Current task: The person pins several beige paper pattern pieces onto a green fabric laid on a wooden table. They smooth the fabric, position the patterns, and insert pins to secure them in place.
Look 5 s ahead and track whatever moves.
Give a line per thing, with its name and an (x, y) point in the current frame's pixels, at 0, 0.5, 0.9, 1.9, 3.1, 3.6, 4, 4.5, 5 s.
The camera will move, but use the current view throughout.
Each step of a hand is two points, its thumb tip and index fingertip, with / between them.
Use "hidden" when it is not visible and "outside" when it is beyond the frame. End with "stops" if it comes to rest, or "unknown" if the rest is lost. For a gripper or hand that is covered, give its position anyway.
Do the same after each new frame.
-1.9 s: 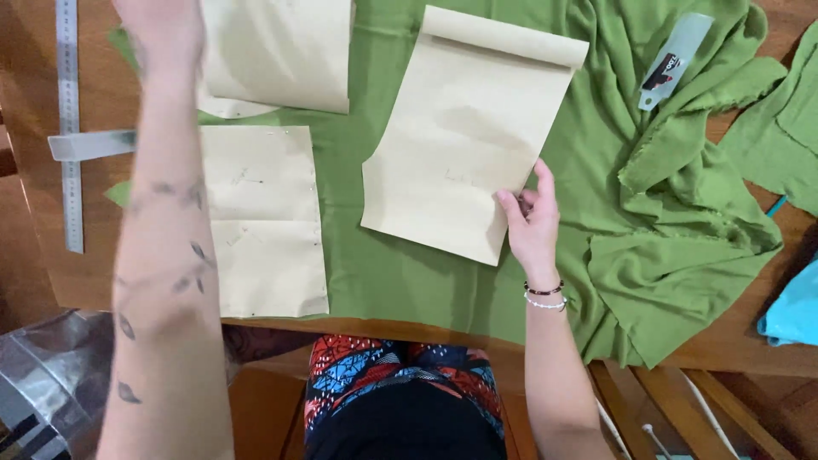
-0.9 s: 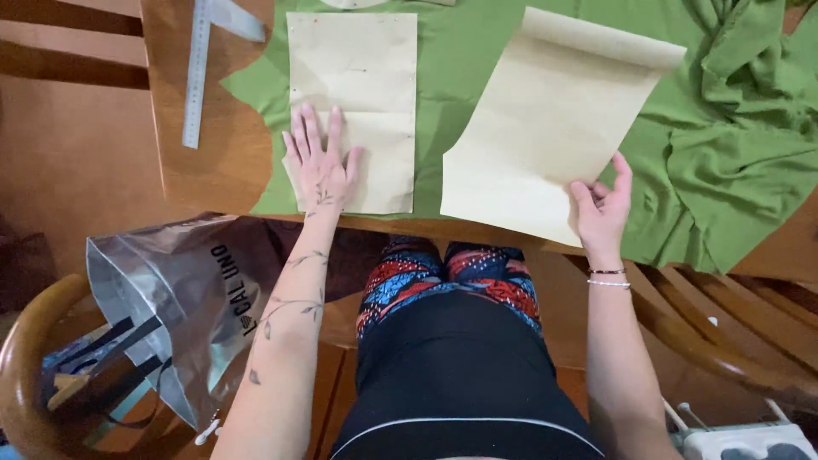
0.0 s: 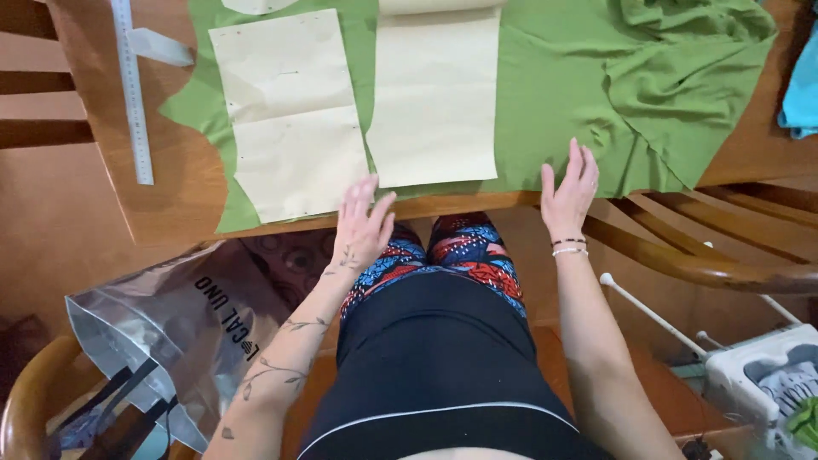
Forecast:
large green fabric: (543, 89) (546, 83) (544, 63) (561, 8) outside outside outside outside outside
left hand: (395, 213)/(395, 194) (459, 221)/(466, 194) (471, 228)/(476, 205) (397, 160)/(388, 145) outside outside outside unknown
right hand: (545, 163)/(573, 138) (611, 148)/(651, 121) (638, 140)/(678, 111) (590, 56)/(596, 38) outside outside outside outside outside

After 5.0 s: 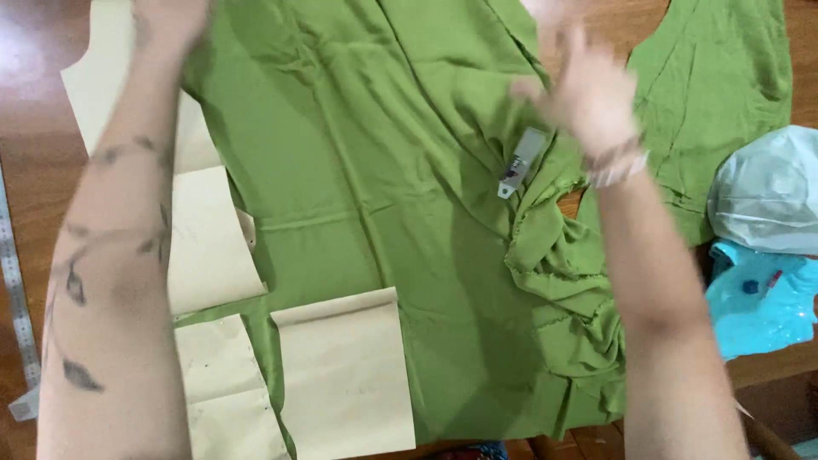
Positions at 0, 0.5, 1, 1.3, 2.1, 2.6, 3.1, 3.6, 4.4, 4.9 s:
long beige paper bodice pattern: (185, 172) (185, 172) (185, 172) (185, 172) (185, 172) (209, 189) (150, 345) (183, 399) (183, 399) (186, 371)
large green fabric: (396, 192) (428, 208) (419, 245) (435, 232) outside stops
clear plastic pin box: (24, 406) (24, 406) (24, 406) (24, 406) (24, 406) (24, 406) (24, 406) (24, 406) outside outside
left hand: (259, 19)/outside (400, 201)/(412, 173) (393, 342)/(394, 325) (387, 414)/(392, 401) (171, 330)/(146, 319) (153, 295)/(140, 294) outside (118, 459)/outside outside/(238, 443) (113, 383)/(88, 377)
right hand: (520, 83)/(563, 54) (556, 188)/(559, 182) (545, 269)/(548, 248) (692, 230)/(711, 223) (295, 424)/(290, 417) outside/(367, 454) (343, 450)/(337, 447) (325, 453)/(317, 450) outside/(247, 459) (388, 442)/(401, 418)

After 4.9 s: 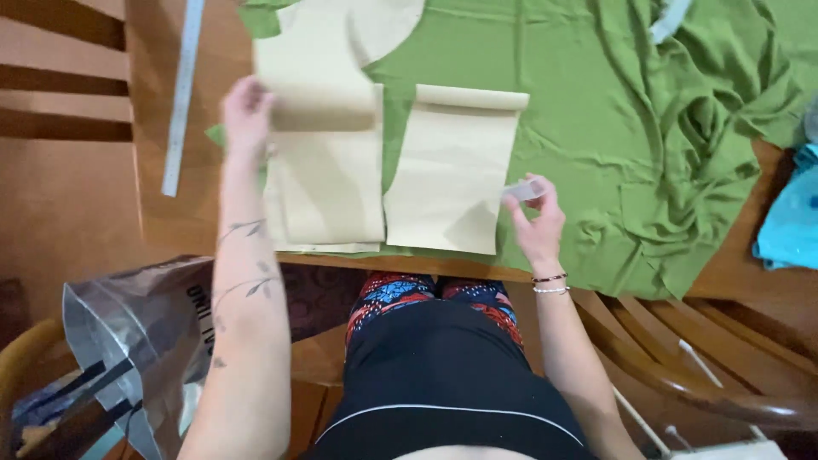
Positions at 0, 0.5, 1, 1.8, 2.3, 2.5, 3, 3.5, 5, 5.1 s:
long beige paper bodice pattern: (322, 121) (167, 206) (288, 142) (288, 142) (288, 142) (288, 142) (288, 142) (288, 145) (471, 144) (471, 144)
large green fabric: (562, 102) (562, 102) (562, 102) (562, 102) (562, 102) (562, 102) (562, 102) (562, 102) (555, 75) (546, 66)
clear plastic pin box: (523, 192) (550, 199) (479, 173) (470, 176) (484, 176) (504, 179) (748, 252) (767, 246) stops
left hand: (271, 99)/(257, 79) (110, 151)/(88, 110) (289, 105)/(281, 97) (439, 156)/(435, 154) (486, 175)/(485, 172) (471, 179)/(471, 166) (274, 199)/(238, 197) (269, 202)/(244, 202) (261, 226)/(235, 225) (259, 226)/(235, 226)
right hand: (508, 198)/(525, 179) (538, 203)/(556, 185) (468, 180)/(476, 162) (464, 186)/(469, 163) (478, 182)/(481, 164) (502, 185)/(510, 165) (742, 238)/(767, 247) (607, 219)/(623, 210) (444, 100)/(445, 78) (378, 60)/(371, 45)

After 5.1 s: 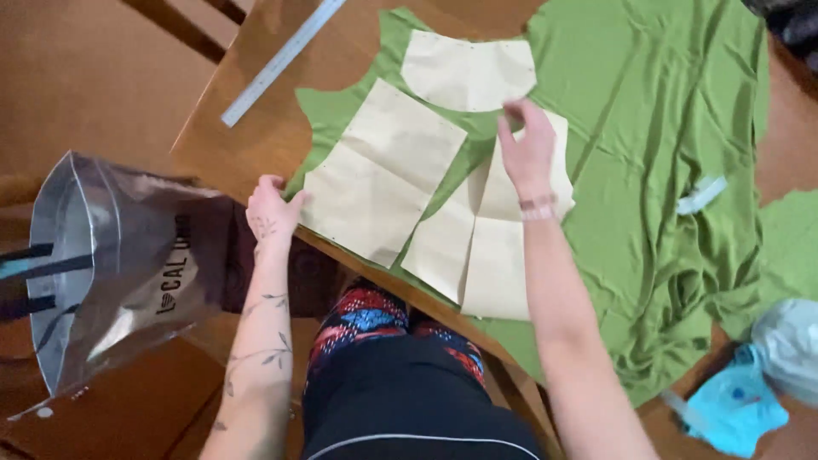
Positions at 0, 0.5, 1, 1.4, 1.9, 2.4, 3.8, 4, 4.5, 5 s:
beige paper pattern with curled end: (450, 240) (450, 240) (384, 229) (469, 195) stops
long beige paper bodice pattern: (514, 222) (514, 222) (452, 188) (438, 207) stops
large green fabric: (620, 192) (612, 148) (538, 92) (561, 160) (555, 187) (565, 185) (570, 171) (575, 174) (567, 167) (620, 162)
pinned rectangular beige paper pattern: (381, 171) (381, 171) (298, 163) (310, 136) stops
pinned curved beige paper pattern: (468, 72) (468, 72) (385, 37) (376, 60) stops
left hand: (305, 201)/(283, 191) (293, 199)/(286, 203) (190, 189)/(191, 186) (222, 180)/(206, 172) (426, 203)/(433, 177) (484, 256)/(480, 247) (548, 74)/(543, 50) (571, 77)/(570, 42) (518, 39)/(496, 31) (701, 129)/(697, 109)
right hand: (501, 122)/(503, 108) (400, 23)/(401, 16) outside (346, 43)/(341, 23) (593, 291)/(597, 285) (580, 324)/(581, 319) (729, 259)/(751, 254) (717, 198)/(737, 189) (755, 167)/(780, 163) (789, 173)/(810, 165)

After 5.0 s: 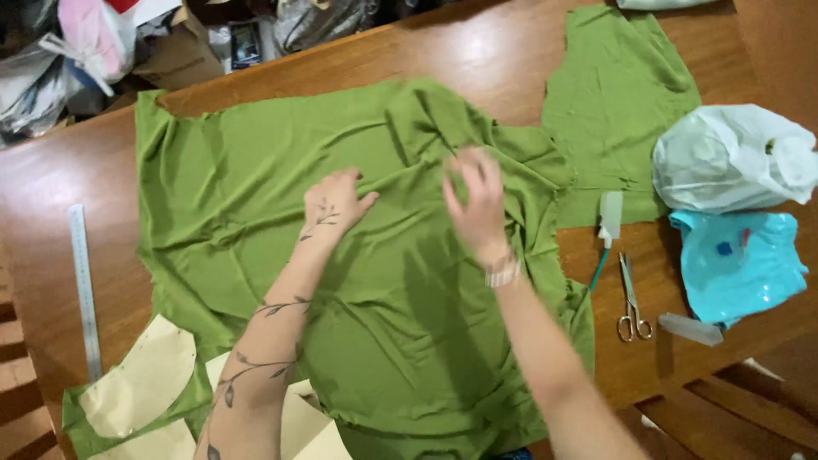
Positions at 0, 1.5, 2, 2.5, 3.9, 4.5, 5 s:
large green fabric: (358, 268) (499, 298) (481, 295) (447, 276) (352, 262) (351, 266) (358, 238)
left hand: (372, 198)/(358, 183) (570, 168)/(555, 143) unknown
right hand: (447, 180)/(449, 164) outside outside outside (477, 271)/(475, 267) (378, 168)/(389, 145) (350, 98)/(361, 67)

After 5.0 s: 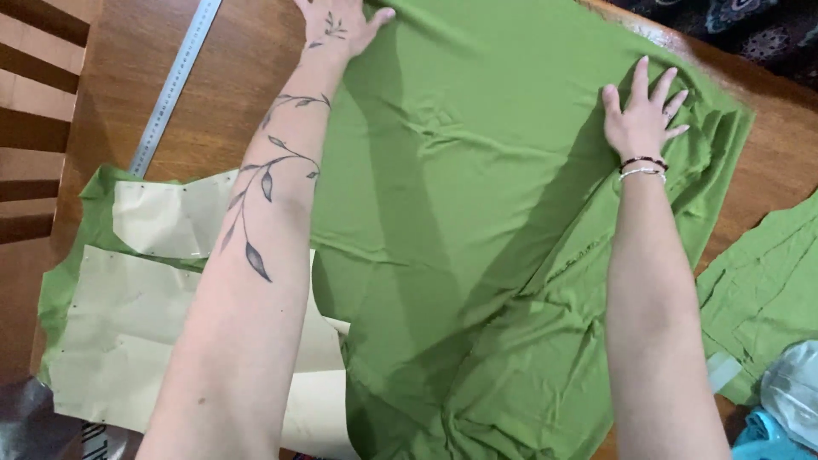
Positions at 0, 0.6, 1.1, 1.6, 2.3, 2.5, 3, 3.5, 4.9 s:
long beige paper bodice pattern: (320, 373) (320, 373) (251, 424) (259, 280) (339, 97) (340, 83) (342, 78) (350, 90) (335, 95)
right hand: (609, 86)/(645, 59) (514, 265)/(512, 252) (302, 333)/(322, 298) (339, 180)/(335, 144) outside outside outside outside (459, 73)/(478, 59)

